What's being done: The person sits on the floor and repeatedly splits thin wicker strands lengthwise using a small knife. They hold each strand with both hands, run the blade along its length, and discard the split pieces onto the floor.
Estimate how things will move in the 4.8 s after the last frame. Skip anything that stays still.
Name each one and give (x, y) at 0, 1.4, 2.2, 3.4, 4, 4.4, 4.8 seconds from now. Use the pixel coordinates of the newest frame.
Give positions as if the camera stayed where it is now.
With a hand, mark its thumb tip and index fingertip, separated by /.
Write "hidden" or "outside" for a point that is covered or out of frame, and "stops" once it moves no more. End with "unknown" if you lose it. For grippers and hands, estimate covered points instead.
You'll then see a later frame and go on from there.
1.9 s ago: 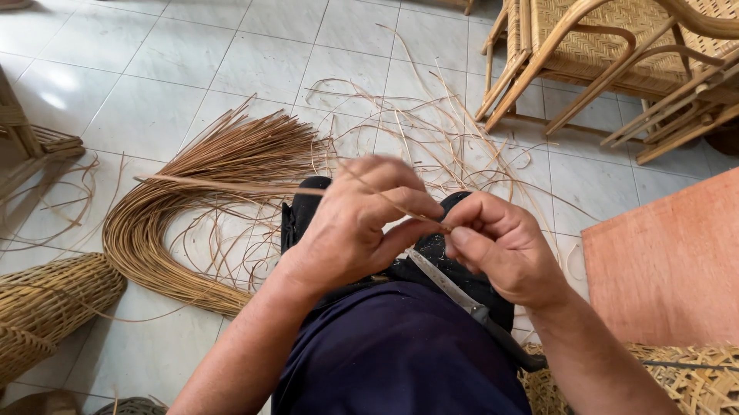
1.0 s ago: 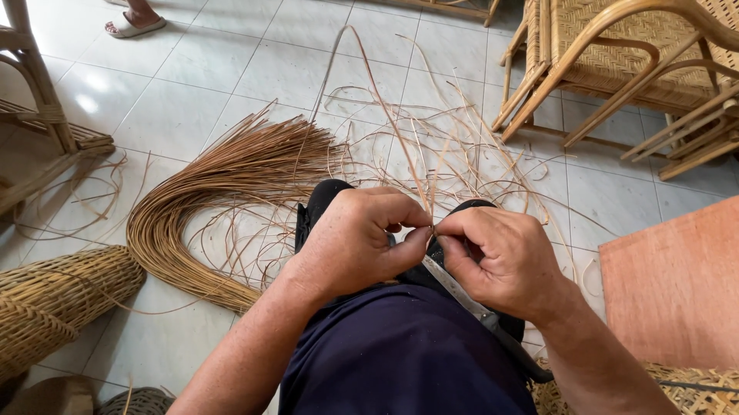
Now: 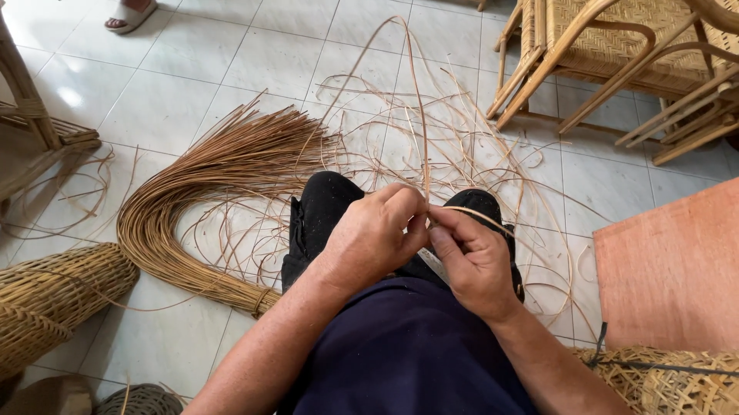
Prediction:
long thin rattan strand: (426, 190) (430, 221) (343, 224) (356, 222) (331, 221) (348, 202) (360, 196)
left hand: (422, 212)/(413, 218) (451, 234)/(439, 211) (446, 229)/(446, 231) (451, 248)/(442, 248) (415, 243)/(413, 249) (449, 240)/(432, 234) (463, 223)/(455, 225)
right hand: (435, 228)/(426, 206) (456, 227)/(436, 219) (452, 222)/(480, 217) (456, 236)/(459, 251) (535, 192)/(536, 212) (454, 239)/(441, 246) (464, 225)/(452, 227)

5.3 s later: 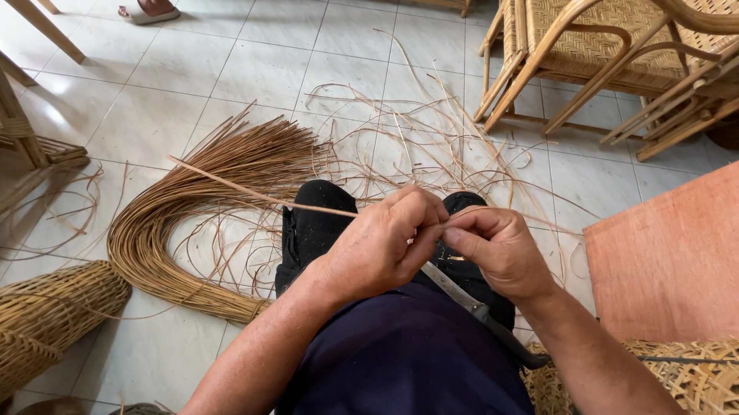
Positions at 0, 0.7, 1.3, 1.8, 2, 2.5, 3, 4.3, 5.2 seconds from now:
long thin rattan strand: (346, 213) (437, 204) (462, 183) (428, 197) (428, 190) (435, 198) (422, 210) (420, 182) (427, 203)
left hand: (442, 228)/(427, 231) (436, 186)/(424, 189) (483, 186)/(462, 187) (398, 180)/(389, 176) (393, 172)/(384, 168) (476, 212)/(430, 149) (444, 207)/(425, 216) (414, 163)/(385, 156) (409, 186)/(391, 196)
right hand: (442, 231)/(440, 230) (468, 216)/(448, 218) (475, 199)/(468, 214) (488, 193)/(471, 206) (500, 199)/(481, 204) (464, 212)/(462, 213) (445, 218)/(444, 218) (470, 221)/(463, 214) (467, 219)/(459, 215)

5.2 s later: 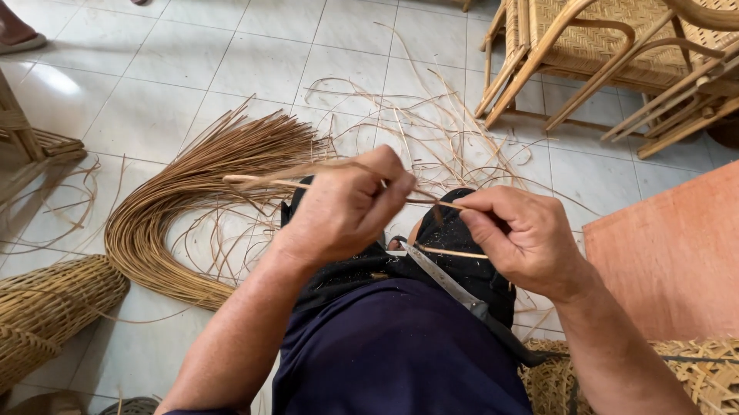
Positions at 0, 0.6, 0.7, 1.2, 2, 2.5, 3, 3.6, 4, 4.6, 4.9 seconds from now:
long thin rattan strand: (425, 198) (429, 197) (417, 186) (421, 209) (409, 192) (402, 192) (407, 193) (440, 172) (415, 194) (431, 174) (407, 196)
left hand: (407, 180)/(390, 191) (430, 187)/(396, 178) (455, 202)/(412, 192) (400, 193)/(386, 213) (453, 206)/(432, 216) (431, 196)/(422, 217) (381, 170)/(373, 189) (456, 190)/(430, 202) (385, 147)/(391, 176) (444, 191)/(424, 201) (374, 152)/(377, 176)
right hand: (465, 214)/(457, 210) (451, 217)/(449, 212) (452, 213)/(448, 211) (467, 214)/(466, 218) (447, 222)/(443, 216) (453, 219)/(449, 219) (484, 207)/(476, 206) (461, 213)/(447, 212) (467, 215)/(453, 212) (451, 208)/(440, 220) (457, 220)/(442, 226)

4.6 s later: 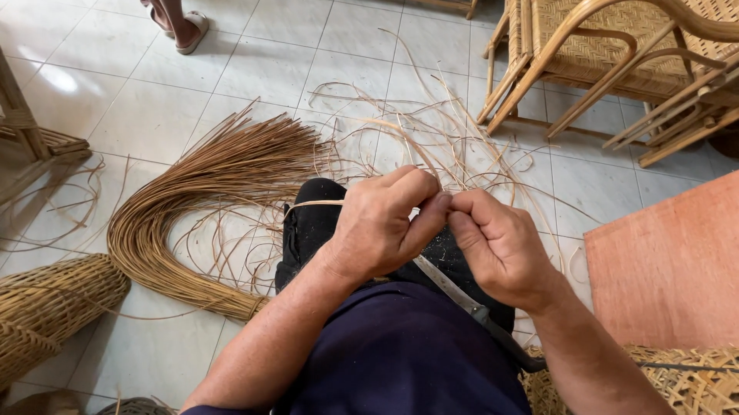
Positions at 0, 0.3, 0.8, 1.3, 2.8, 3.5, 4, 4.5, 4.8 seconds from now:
long thin rattan strand: (436, 179) (413, 200) (438, 185) (419, 203) (417, 211) (412, 209) (423, 187) (414, 216) (397, 217)
left hand: (449, 195)/(430, 205) (381, 156)/(383, 180) (447, 190)/(433, 193) (404, 164)/(405, 190) (412, 159)/(409, 166) (395, 168)/(400, 175) (435, 203)/(422, 202) (406, 198)/(405, 207) (355, 174)/(371, 191)
right hand: (456, 212)/(444, 224) (462, 225)/(447, 230) (457, 214)/(441, 216) (446, 213)/(426, 226) (437, 222)/(430, 215) (439, 225)/(439, 235) (439, 224)/(438, 229) (437, 229)/(435, 234) (448, 237)/(442, 248)

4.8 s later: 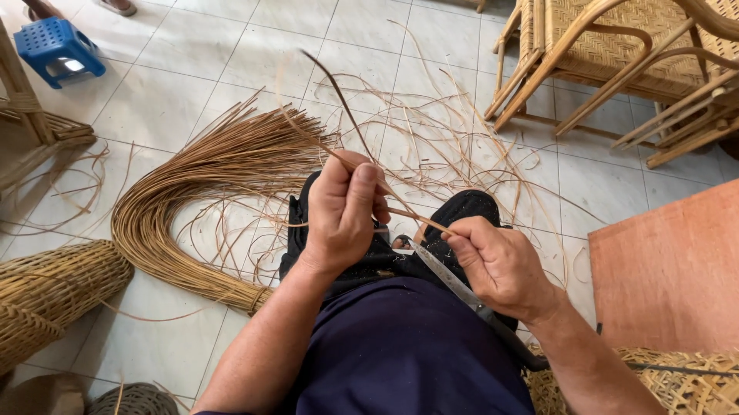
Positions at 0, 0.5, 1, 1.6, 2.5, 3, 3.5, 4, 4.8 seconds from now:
long thin rattan strand: (406, 211) (424, 194) (397, 209) (427, 203) (410, 221) (419, 202) (421, 221) (407, 213) (402, 204)
left hand: (365, 166)/(380, 184) (444, 213)/(427, 220) (361, 160)/(372, 182) (437, 210)/(426, 215) (395, 189)/(392, 211) (420, 198)/(407, 205) (417, 194)/(419, 211) (399, 181)/(396, 183) (374, 167)/(373, 187)
right hand: (457, 233)/(450, 244) (446, 228)/(435, 234) (460, 237)/(452, 247) (436, 227)/(435, 232) (434, 234)/(435, 240) (441, 229)/(436, 237) (445, 229)/(440, 235) (447, 228)/(439, 231) (458, 232)/(453, 225)

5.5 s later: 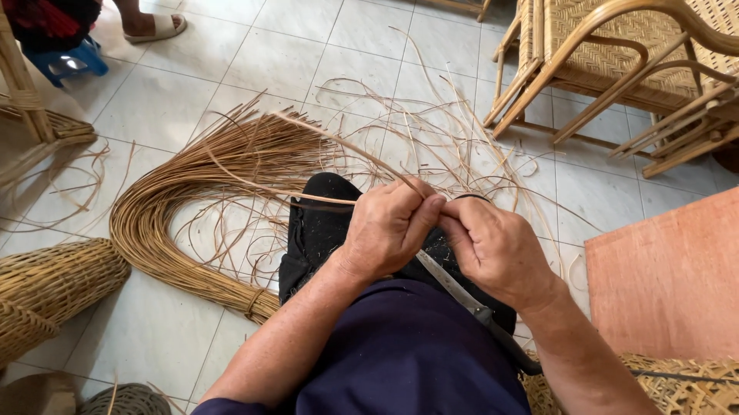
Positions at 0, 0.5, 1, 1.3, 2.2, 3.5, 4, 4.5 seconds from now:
long thin rattan strand: (413, 188) (393, 200) (421, 187) (415, 188) (417, 220) (662, 180) (651, 136) (639, 84)
left hand: (444, 200)/(438, 207) (356, 161)/(368, 177) (441, 206)/(425, 198) (435, 203)/(426, 214) (413, 209)/(406, 195) unknown
right hand: (440, 219)/(443, 219) (467, 236)/(465, 234) (443, 226)/(439, 227) (437, 226)/(438, 226) (441, 232)/(433, 229) (690, 218)/(674, 220) unknown

